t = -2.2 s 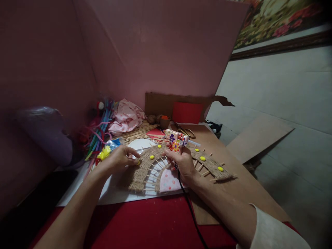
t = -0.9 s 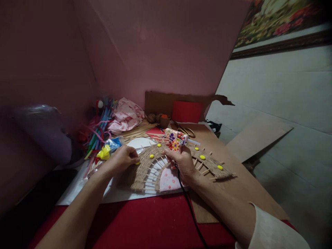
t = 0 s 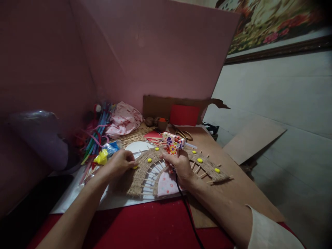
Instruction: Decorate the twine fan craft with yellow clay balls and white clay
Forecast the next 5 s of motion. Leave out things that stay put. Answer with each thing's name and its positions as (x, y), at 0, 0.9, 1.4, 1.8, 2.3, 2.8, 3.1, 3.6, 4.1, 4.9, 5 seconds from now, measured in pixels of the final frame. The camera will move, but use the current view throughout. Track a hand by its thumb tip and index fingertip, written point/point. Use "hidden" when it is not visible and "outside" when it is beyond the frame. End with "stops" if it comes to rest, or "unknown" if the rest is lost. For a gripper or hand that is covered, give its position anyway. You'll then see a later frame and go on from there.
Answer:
floral hot glue gun: (173, 142) (174, 142) (173, 142) (173, 142) (173, 142) (174, 143) (174, 143) (174, 143) (173, 140) (169, 150) (169, 150)
yellow clay ball: hidden hidden hidden hidden hidden hidden hidden hidden (132, 147) (156, 160) (156, 159)
left hand: (140, 163)/(133, 165) (133, 166)/(131, 166) (134, 166)/(135, 165) (137, 167)/(137, 165) (138, 167)/(137, 166) (140, 165)/(136, 166) (140, 163)/(137, 165) (141, 160)/(136, 163) (136, 147)/(135, 146) (156, 160)/(157, 158) (157, 160)/(156, 158)
right hand: (164, 152)/(164, 149) (163, 152)/(164, 148) (163, 152)/(164, 148) (163, 152)/(164, 148) (163, 152)/(164, 148) (163, 152)/(165, 148) (164, 153)/(165, 149) (163, 152)/(164, 149) (166, 150)/(162, 155) (157, 163)/(157, 161) (157, 163)/(156, 163)

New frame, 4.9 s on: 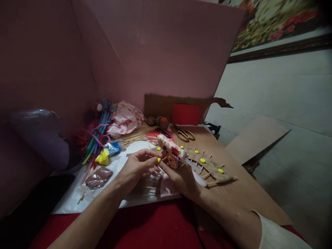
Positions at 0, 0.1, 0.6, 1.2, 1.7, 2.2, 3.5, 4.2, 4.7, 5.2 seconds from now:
floral hot glue gun: (172, 149) (172, 149) (174, 148) (174, 148) (171, 151) (168, 154) (176, 146) (177, 146) (175, 151) (178, 152)
left hand: (159, 160)/(159, 158) (160, 160)/(159, 158) (159, 159)/(157, 159) (159, 159)/(157, 159) (159, 161)/(155, 160) (159, 164)/(154, 162) (159, 157)/(153, 166) (156, 154)/(157, 165) (159, 157)/(157, 164) (157, 155)/(161, 159)

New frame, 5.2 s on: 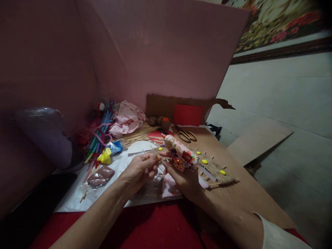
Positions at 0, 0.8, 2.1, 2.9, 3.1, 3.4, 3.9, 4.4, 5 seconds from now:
floral hot glue gun: (181, 152) (174, 147) (156, 185) (158, 186) (158, 185) (157, 186) (160, 187) (158, 185) (154, 185)
yellow clay ball: (159, 157) (137, 144) (123, 141) stops
left hand: (159, 155)/(163, 159) (144, 144)/(140, 143) (121, 132)/(127, 142) (121, 131)/(127, 143) (122, 132)/(127, 143) (122, 131)/(126, 143) (121, 132)/(127, 143) (123, 134)/(128, 143) (124, 134)/(128, 143)
right hand: (166, 164)/(163, 155) (163, 158)/(161, 160) (149, 201)/(166, 206) (151, 202)/(169, 203) (152, 202)/(168, 202) (152, 203)/(165, 202) (153, 203)/(168, 199) (152, 200)/(160, 200) (147, 200)/(161, 202)

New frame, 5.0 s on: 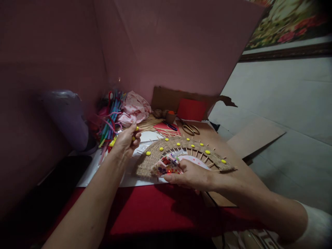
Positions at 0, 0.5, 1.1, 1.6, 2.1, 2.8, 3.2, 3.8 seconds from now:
floral hot glue gun: (167, 166) (168, 166) (169, 165) (177, 148) (186, 138) (186, 142) stops
yellow clay ball: (137, 129) (138, 129) (139, 129) (146, 132) (149, 133) (153, 153) (152, 169) (152, 173)
left hand: (137, 122)/(141, 130) (138, 121)/(141, 130) (141, 123)/(142, 130) (148, 131)/(150, 130) (152, 133)/(152, 132) (157, 157)/(155, 156) (151, 170)/(153, 168) (147, 173)/(152, 173)
right hand: (162, 177)/(174, 180) (164, 178)/(178, 180) (166, 176)/(180, 178) (177, 151)/(176, 163) (185, 141)/(178, 150) (184, 145)/(176, 154) (183, 146)/(175, 155) (182, 147)/(175, 155)

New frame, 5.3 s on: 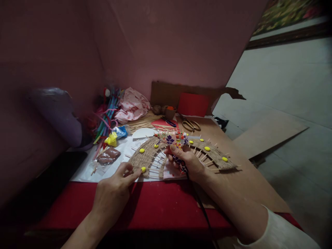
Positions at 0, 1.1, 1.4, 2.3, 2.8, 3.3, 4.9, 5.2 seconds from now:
floral hot glue gun: (175, 140) (175, 141) (175, 141) (174, 141) (174, 141) (181, 136) (176, 138) (177, 137)
yellow clay ball: hidden hidden hidden hidden (111, 148) (116, 120) (107, 122) hidden
left hand: (124, 176)/(141, 169) (139, 167)/(146, 169) (142, 167)/(146, 170) (125, 172)/(144, 170) (121, 141)/(120, 137) (120, 113)/(124, 120) (113, 120)/(109, 117) (112, 117)/(114, 122)
right hand: (170, 145)/(166, 153) (170, 145)/(165, 153) (170, 145)/(165, 153) (170, 146)/(166, 153) (170, 146)/(166, 154) (178, 142)/(170, 148) (175, 144)/(166, 147) (175, 143)/(167, 147)

